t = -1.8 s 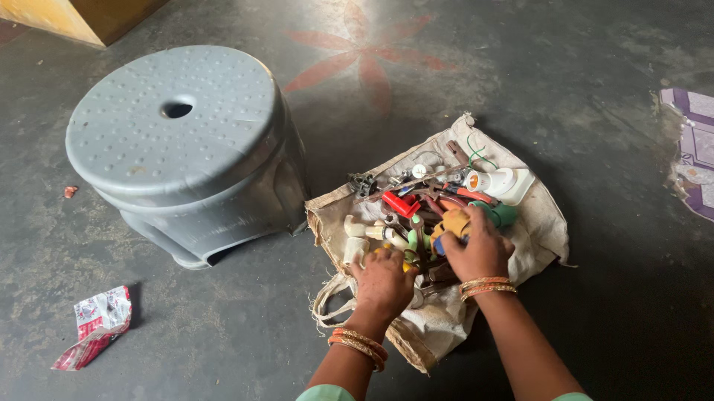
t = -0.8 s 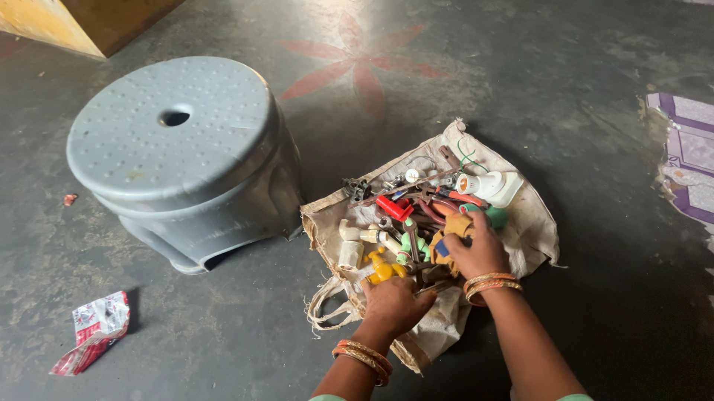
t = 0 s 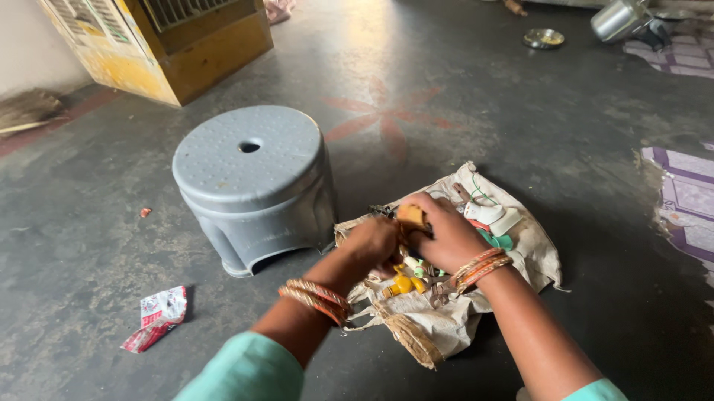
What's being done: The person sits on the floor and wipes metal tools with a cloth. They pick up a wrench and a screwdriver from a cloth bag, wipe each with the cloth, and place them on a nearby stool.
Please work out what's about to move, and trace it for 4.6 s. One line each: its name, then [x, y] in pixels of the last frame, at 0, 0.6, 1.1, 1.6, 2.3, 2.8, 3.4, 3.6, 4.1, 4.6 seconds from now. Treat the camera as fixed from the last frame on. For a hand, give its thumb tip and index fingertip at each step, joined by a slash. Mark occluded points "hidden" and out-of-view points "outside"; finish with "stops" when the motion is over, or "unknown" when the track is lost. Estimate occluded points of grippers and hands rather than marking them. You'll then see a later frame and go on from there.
yellow cloth with blue pattern: [411, 218] [362, 149] [345, 184] [323, 181] [316, 155] [341, 150] [338, 154] [349, 159] [327, 136] [305, 137]
open-ended metal wrench: hidden hidden hidden hidden hidden [318, 166] [312, 167] [324, 168] [310, 162] [291, 163]
left hand: [393, 227]/[399, 238] [344, 129]/[361, 153] [314, 173]/[329, 205] [293, 163]/[316, 196] [290, 149]/[316, 175] [295, 146]/[318, 176] [288, 153]/[310, 179] [308, 150]/[306, 183] [295, 160]/[313, 188] [260, 126]/[295, 176]
right hand: [412, 236]/[405, 204] [385, 182]/[344, 89] [335, 228]/[319, 178] [331, 201]/[305, 162] [339, 182]/[304, 149] [347, 163]/[333, 134] [355, 171]/[328, 138] [367, 168]/[336, 146] [342, 162]/[323, 125] [338, 178]/[305, 128]

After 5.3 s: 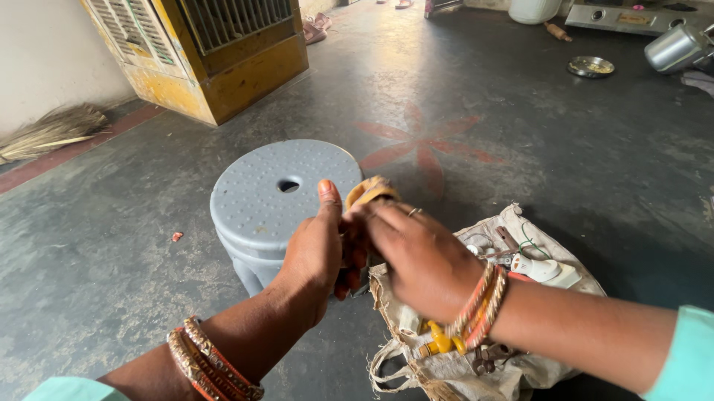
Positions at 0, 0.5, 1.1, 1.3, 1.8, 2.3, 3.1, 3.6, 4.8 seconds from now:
yellow cloth with blue pattern: [369, 197] [382, 212] [405, 190] [400, 195] [399, 205] [387, 210] [398, 214] [383, 248] [379, 273]
open-ended metal wrench: [357, 232] [358, 235] [382, 228] [381, 231] [386, 229] [385, 217] [409, 248] hidden [357, 212]
left hand: [319, 183]/[359, 243] [332, 187]/[362, 249] [358, 187]/[385, 248] [356, 190]/[384, 251] [363, 189]/[396, 246] [357, 195]/[388, 241] [369, 244]/[366, 240] [357, 241]/[366, 246] [325, 199]/[342, 200]
right hand: [396, 256]/[361, 211] [393, 239]/[360, 200] [393, 188]/[389, 170] [385, 197]/[384, 178] [381, 187]/[389, 175] [377, 211]/[391, 200] [382, 222]/[389, 181] [381, 262]/[365, 195] [372, 248]/[374, 236]

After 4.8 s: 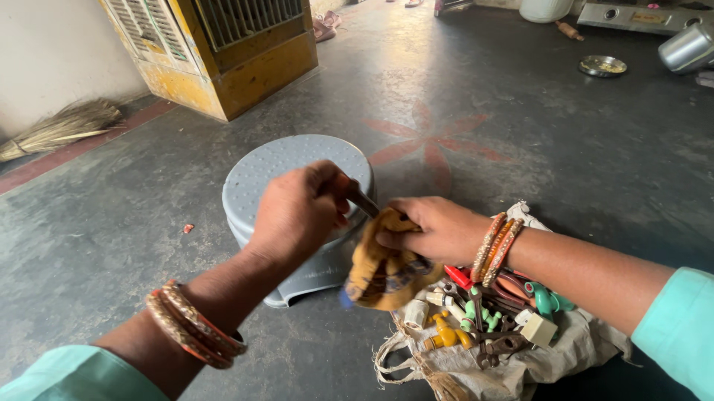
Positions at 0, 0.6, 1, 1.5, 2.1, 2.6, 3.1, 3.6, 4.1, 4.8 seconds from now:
yellow cloth with blue pattern: [387, 265] [385, 264] [424, 257] [397, 253] [398, 225] [426, 194] [409, 183] [395, 210] [429, 186] [429, 205]
open-ended metal wrench: [366, 205] [370, 211] [366, 203] [368, 234] [370, 231] [371, 222] [375, 183] [384, 181] [378, 196] [353, 182]
left hand: [335, 191]/[351, 192] [351, 202]/[359, 200] [329, 184]/[329, 182] [351, 250]/[346, 255] [368, 237]/[351, 262] [350, 208]/[357, 220] [364, 198]/[377, 211] [362, 202]/[377, 204] [377, 228]/[391, 233] [345, 195]/[365, 214]
right hand: [381, 240]/[383, 229] [373, 235]/[372, 221] [404, 234]/[413, 223] [414, 236]/[394, 226] [409, 241]/[388, 216] [425, 170]/[418, 165] [412, 134]/[393, 156] [378, 176]/[365, 200] [423, 149]/[421, 159] [425, 161]/[428, 172]

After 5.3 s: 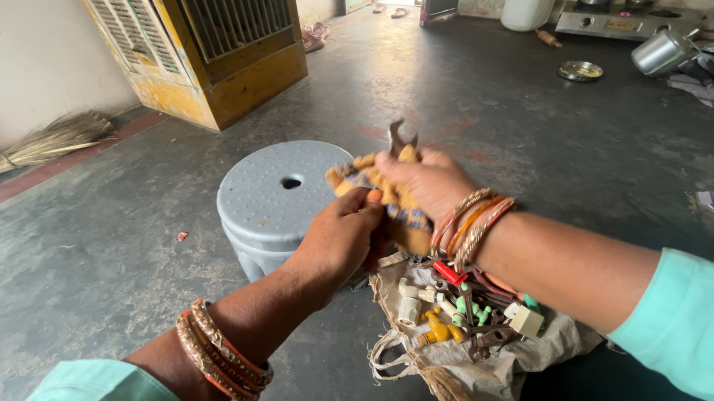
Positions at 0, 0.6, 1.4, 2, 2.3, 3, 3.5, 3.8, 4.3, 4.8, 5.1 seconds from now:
yellow cloth with blue pattern: [393, 195] [406, 194] [419, 205] [424, 208] [429, 204] [411, 257] [457, 258] [401, 259] [447, 269] [424, 264] [446, 262]
open-ended metal wrench: [388, 178] [399, 182] [419, 170] [421, 175] [427, 161] [382, 241] [378, 248] [378, 244] [388, 251] [390, 247] [384, 244]
left hand: [379, 199]/[390, 216] [386, 205]/[397, 212] [406, 200]/[413, 221] [414, 217]/[413, 240] [415, 228]/[396, 228] [378, 234]/[377, 233] [349, 231]/[344, 231] [372, 234]/[369, 237] [371, 233]/[363, 237] [379, 230]/[370, 237] [364, 223]/[354, 230]
right hand: [379, 152]/[376, 167] [401, 166]/[389, 171] [427, 154]/[415, 167] [428, 161]/[419, 177] [420, 170]/[414, 174] [408, 272]/[409, 247] [442, 270]/[450, 241] [404, 277]/[408, 247] [442, 278]/[428, 247] [419, 275]/[411, 251] [439, 269]/[424, 236]

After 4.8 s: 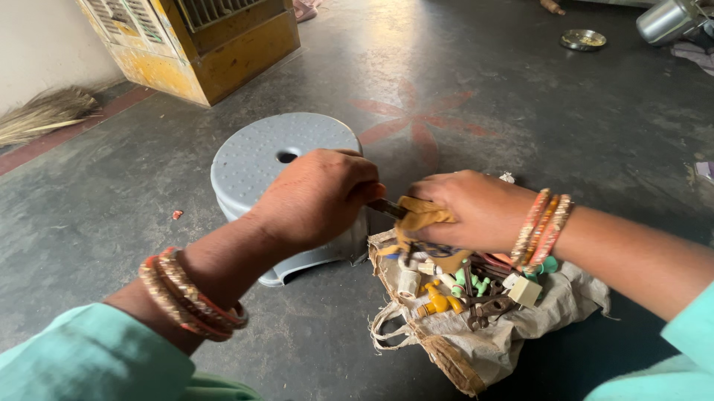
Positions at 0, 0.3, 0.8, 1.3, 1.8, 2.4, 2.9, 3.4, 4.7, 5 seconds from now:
yellow cloth with blue pattern: [422, 226] [443, 224] [431, 216] [450, 196] [465, 143] [432, 157] [425, 164] [436, 153] [415, 222] [405, 219]
open-ended metal wrench: [388, 208] [382, 205] [382, 200] [381, 197] [403, 168] [407, 140] [415, 156] [425, 157] [394, 188] [384, 206]
left hand: [378, 192]/[368, 199] [362, 184]/[352, 193] [365, 182]/[355, 188] [346, 209]/[335, 218] [372, 189]/[361, 214] [402, 147]/[392, 202] [417, 189]/[415, 203] [402, 211]/[409, 209] [374, 203]/[391, 149] [367, 213]/[364, 208]
right hand: [417, 236]/[409, 213] [437, 230]/[422, 199] [432, 229]/[423, 204] [435, 200]/[438, 185] [458, 122]/[457, 122] [453, 97]/[428, 110] [429, 123]/[425, 138] [448, 116]/[448, 131] [403, 222]/[413, 207] [410, 230]/[408, 213]

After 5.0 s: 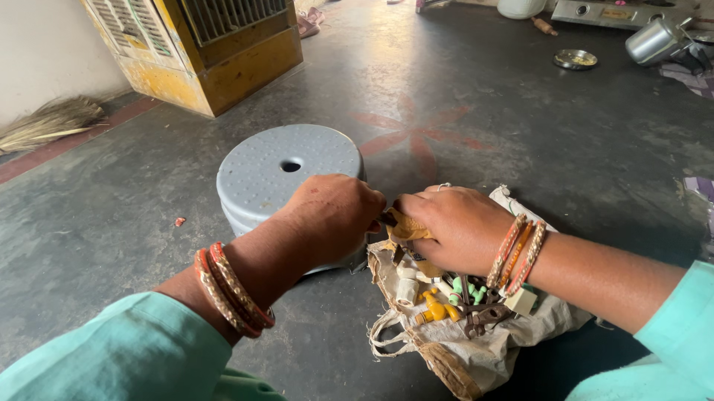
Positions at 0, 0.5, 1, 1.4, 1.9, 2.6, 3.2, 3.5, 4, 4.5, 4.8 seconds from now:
yellow cloth with blue pattern: [407, 229] [438, 232] [410, 229] [431, 235] [432, 232] [438, 188] [397, 182] [425, 172] [392, 191] [413, 174] [387, 193]
open-ended metal wrench: [387, 217] [381, 221] [380, 219] [387, 227] [385, 222] [393, 206] [389, 192] [386, 185] [384, 185] [382, 185] hidden
left hand: [371, 223]/[367, 219] [353, 227]/[347, 223] [371, 228]/[364, 221] [372, 236]/[366, 227] [369, 229]/[366, 222] [380, 196]/[372, 243] [357, 132]/[363, 210] [371, 141]/[371, 215] [361, 136]/[362, 213] [363, 130]/[368, 213] [351, 129]/[358, 210]
right hand: [413, 241]/[410, 224] [438, 240]/[430, 218] [407, 239]/[411, 225] [431, 247]/[422, 229] [425, 250]/[424, 230] [457, 201]/[432, 178] [406, 222]/[377, 189] [449, 202]/[418, 166] [409, 242]/[373, 202] [432, 211]/[409, 185] [401, 242]/[369, 208]

